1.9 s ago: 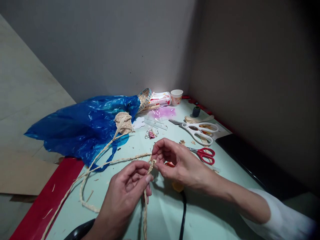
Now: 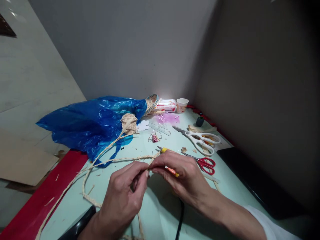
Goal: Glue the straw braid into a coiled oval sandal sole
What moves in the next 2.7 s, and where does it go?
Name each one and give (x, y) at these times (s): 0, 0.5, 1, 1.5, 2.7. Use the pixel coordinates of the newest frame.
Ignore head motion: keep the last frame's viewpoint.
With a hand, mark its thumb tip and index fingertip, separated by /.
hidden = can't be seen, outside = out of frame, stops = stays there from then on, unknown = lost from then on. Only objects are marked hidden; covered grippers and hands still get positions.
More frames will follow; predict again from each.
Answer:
left hand: (149, 172)/(154, 172) (154, 166)/(153, 175) (146, 172)/(150, 172) (147, 173)/(150, 178) (151, 167)/(148, 165)
right hand: (155, 169)/(150, 172) (158, 163)/(159, 163) (155, 171)/(155, 163) (155, 167)/(155, 173) (158, 160)/(156, 153)

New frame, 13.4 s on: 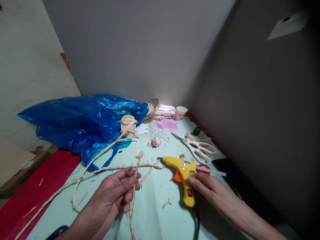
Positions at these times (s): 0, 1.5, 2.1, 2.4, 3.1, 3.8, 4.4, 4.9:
straw braid: (136, 173) (148, 186) (146, 183) (147, 186) (146, 184) (148, 185) (146, 180) (142, 181)
left hand: (141, 173)/(138, 174) (151, 188)/(147, 199) (145, 192)/(146, 202) (145, 194)/(148, 202) (146, 190)/(149, 199) (144, 190)/(148, 198) (142, 184)/(145, 183) (138, 182)/(144, 177)
right hand: (187, 178)/(192, 194) (152, 173)/(152, 168) (148, 183)/(148, 173) (145, 188)/(147, 178) (150, 179)/(150, 183) (151, 182)/(151, 185) (154, 180)/(153, 178) (152, 181)/(154, 184)

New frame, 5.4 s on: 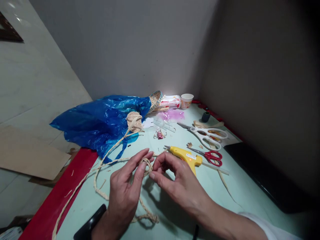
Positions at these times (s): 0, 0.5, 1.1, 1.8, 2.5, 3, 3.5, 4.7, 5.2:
straw braid: (148, 167) (148, 172) (152, 164) (153, 164) (151, 161) (154, 164) (152, 163) (155, 166) (151, 165)
left hand: (144, 163)/(148, 151) (145, 163)/(150, 148) (152, 169)/(152, 146) (153, 166)/(156, 155) (145, 162)/(147, 160) (151, 165)/(155, 165) (152, 166)/(154, 169) (155, 170)/(150, 171) (151, 167)/(144, 168)
right hand: (151, 173)/(156, 173) (145, 174)/(152, 177) (151, 165)/(156, 164) (159, 152)/(165, 153) (159, 151)/(163, 150) (159, 154)/(161, 152) (162, 148)/(158, 143) (159, 152)/(160, 156) (158, 152)/(159, 157)

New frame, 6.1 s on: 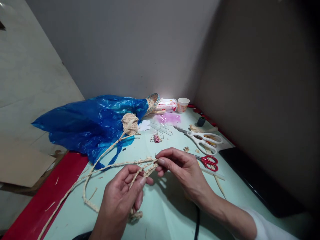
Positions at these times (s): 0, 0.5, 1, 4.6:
straw braid: (148, 171) (145, 168) (140, 167) (133, 163)
yellow hot glue gun: (189, 183) (187, 174) (185, 166) hidden
left hand: (147, 173)/(142, 175) (142, 172)/(138, 170) (140, 173)/(134, 172) (132, 168)/(129, 166)
right hand: (157, 158)/(157, 160) (160, 157)/(155, 149) (185, 182)/(194, 180) unknown

